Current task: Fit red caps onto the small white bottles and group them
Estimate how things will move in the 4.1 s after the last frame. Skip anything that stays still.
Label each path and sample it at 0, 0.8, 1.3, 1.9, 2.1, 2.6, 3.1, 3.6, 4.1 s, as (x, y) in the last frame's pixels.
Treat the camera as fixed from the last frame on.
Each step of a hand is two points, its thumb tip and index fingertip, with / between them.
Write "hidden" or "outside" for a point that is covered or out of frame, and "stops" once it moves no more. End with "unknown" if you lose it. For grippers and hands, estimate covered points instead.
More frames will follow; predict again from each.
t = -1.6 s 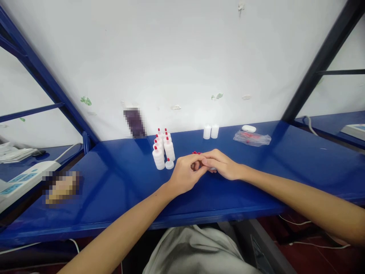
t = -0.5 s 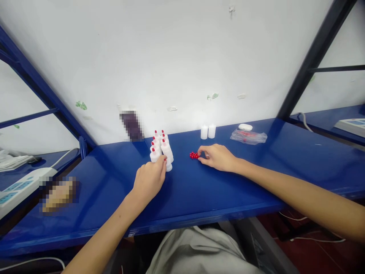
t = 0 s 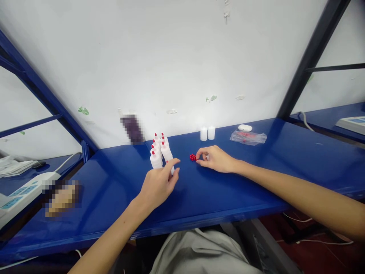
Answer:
stack of white nozzle tops: (212, 133) (212, 133) (212, 133) (212, 133) (212, 133) (211, 132) (218, 135) (222, 150) (205, 165)
white nozzle top: (206, 158) (210, 168) (206, 168) (168, 162) stops
white nozzle top: hidden hidden hidden (215, 145) (219, 123) (212, 123) (219, 129) (221, 144) (202, 161)
left hand: (178, 170)/(179, 161) (207, 163)/(205, 163) (206, 167)/(207, 167) (166, 162)/(166, 158) (165, 161)/(166, 158) (172, 164)/(173, 156) (192, 167)/(194, 157) (192, 168)/(194, 168) (197, 163)/(197, 161)
right hand: (198, 162)/(198, 162) (200, 163)/(196, 164) (202, 164)/(195, 162) (212, 141)/(208, 137) (217, 121)/(217, 114) (212, 119)/(210, 115) (218, 127)/(216, 126) (217, 145)/(216, 151) (197, 164)/(199, 168)

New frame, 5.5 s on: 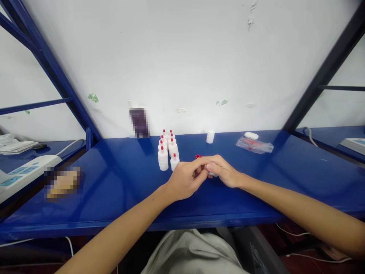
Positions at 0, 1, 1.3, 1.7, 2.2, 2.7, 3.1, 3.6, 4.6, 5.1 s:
stack of white nozzle tops: (212, 173) (216, 166) (217, 161) (218, 160) (214, 167) (214, 167) (215, 168) (214, 165) (213, 163) (215, 161)
white nozzle top: hidden hidden hidden (216, 156) (212, 165) (206, 162) (201, 158) (175, 150) stops
left hand: (206, 170)/(212, 166) (189, 165)/(192, 158) (196, 166)/(196, 159) (198, 166)/(196, 163) (207, 163)/(208, 159) (212, 173)/(216, 170) (198, 152)/(199, 155) (179, 147)/(175, 146) (180, 152)/(175, 150) (204, 166)/(205, 164)
right hand: (206, 166)/(202, 176) (209, 156)/(205, 163) (211, 150)/(211, 161) (212, 149)/(209, 156) (207, 157)/(213, 172) (204, 166)/(210, 179) (208, 157)/(208, 172) (206, 153)/(209, 166) (207, 153)/(208, 163) (208, 146)/(209, 159)

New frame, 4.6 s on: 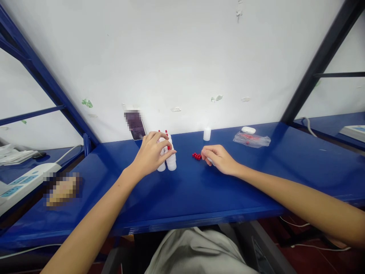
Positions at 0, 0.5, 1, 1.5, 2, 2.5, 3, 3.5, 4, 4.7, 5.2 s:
stack of white nozzle tops: (210, 161) (211, 158) (214, 157) (213, 156) (211, 163) (212, 166) (214, 170) hidden hidden hidden (212, 170)
white nozzle top: hidden hidden (213, 154) (211, 154) (209, 162) (209, 165) (185, 177) (165, 187) (161, 172) stops
small red cap: hidden hidden hidden hidden hidden hidden hidden (163, 181) (160, 166) stops
left hand: (175, 151)/(171, 150) (201, 164)/(201, 162) (198, 160)/(199, 159) (204, 155)/(202, 156) (206, 158)/(205, 158) (209, 160)/(207, 160) (211, 164)/(210, 163) (168, 182)/(164, 184) (162, 169)/(152, 173) (169, 160)/(154, 167) (196, 168)/(201, 158)
right hand: (203, 150)/(204, 161) (203, 144)/(205, 156) (203, 143)/(208, 158) (206, 143)/(209, 158) (204, 151)/(211, 168) (204, 152)/(212, 173) (203, 160)/(208, 171) (203, 158)/(202, 157) (204, 157)/(202, 155) (205, 156)/(204, 155) (197, 163)/(198, 164)

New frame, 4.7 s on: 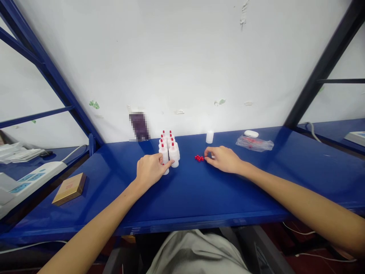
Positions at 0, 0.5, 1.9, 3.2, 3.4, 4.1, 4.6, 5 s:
white nozzle top: hidden (215, 167) (207, 166) (165, 170) (165, 170) (165, 170) (165, 170) hidden
white nozzle top: hidden hidden hidden hidden (215, 169) (213, 170) (204, 165) (197, 161)
small red cap: hidden (201, 165) (201, 159) hidden hidden (163, 163) (163, 163) hidden
left hand: (172, 161)/(157, 168) (199, 170)/(204, 160) (204, 163)/(203, 163) (175, 170)/(175, 162) (196, 170)/(202, 162) (213, 167)/(212, 167) (209, 170)/(209, 171) (193, 160)/(190, 160)
right hand: (208, 158)/(206, 158) (200, 165)/(201, 167) (203, 159)/(200, 162) (197, 164)/(198, 165) (199, 166)/(199, 166) (208, 166)/(199, 157) (206, 168)/(200, 160) (207, 153)/(203, 150)

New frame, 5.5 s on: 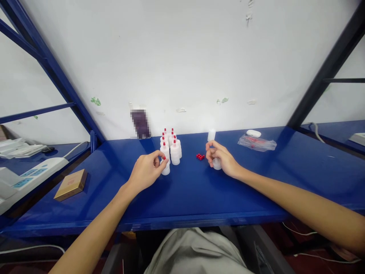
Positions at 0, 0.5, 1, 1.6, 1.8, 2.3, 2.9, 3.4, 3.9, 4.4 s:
stack of white nozzle tops: (217, 163) (210, 166) (208, 167) (212, 149) (213, 146) (210, 154) (212, 157) (215, 167) (205, 159) (166, 155)
small red cap: hidden hidden hidden hidden hidden hidden hidden hidden (202, 153) (164, 148)
left hand: (167, 161)/(164, 162) (181, 168)/(181, 162) (194, 158)/(195, 157) (198, 157)/(198, 156) (198, 157)/(198, 157) (206, 152)/(204, 152) (210, 159)/(210, 156) (210, 165)/(212, 165) (201, 156)/(202, 155) (166, 151)/(164, 152)
right hand: (212, 155)/(208, 150) (209, 164)/(205, 158) (208, 173)/(206, 169) (209, 147)/(209, 153) (210, 142)/(209, 146) (206, 159)/(202, 156) (212, 164)/(210, 162) (207, 159)/(209, 166) (209, 155)/(205, 154) (213, 118)/(209, 120)

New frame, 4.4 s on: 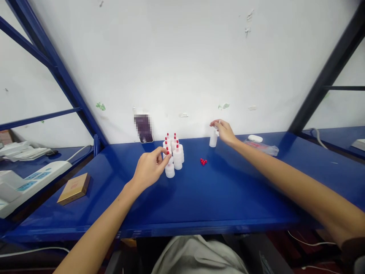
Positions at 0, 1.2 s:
stack of white nozzle tops: (213, 139) (220, 158)
left hand: (169, 156)/(167, 156) (198, 162)/(200, 160)
right hand: (215, 123)/(211, 124) (220, 144)/(217, 153)

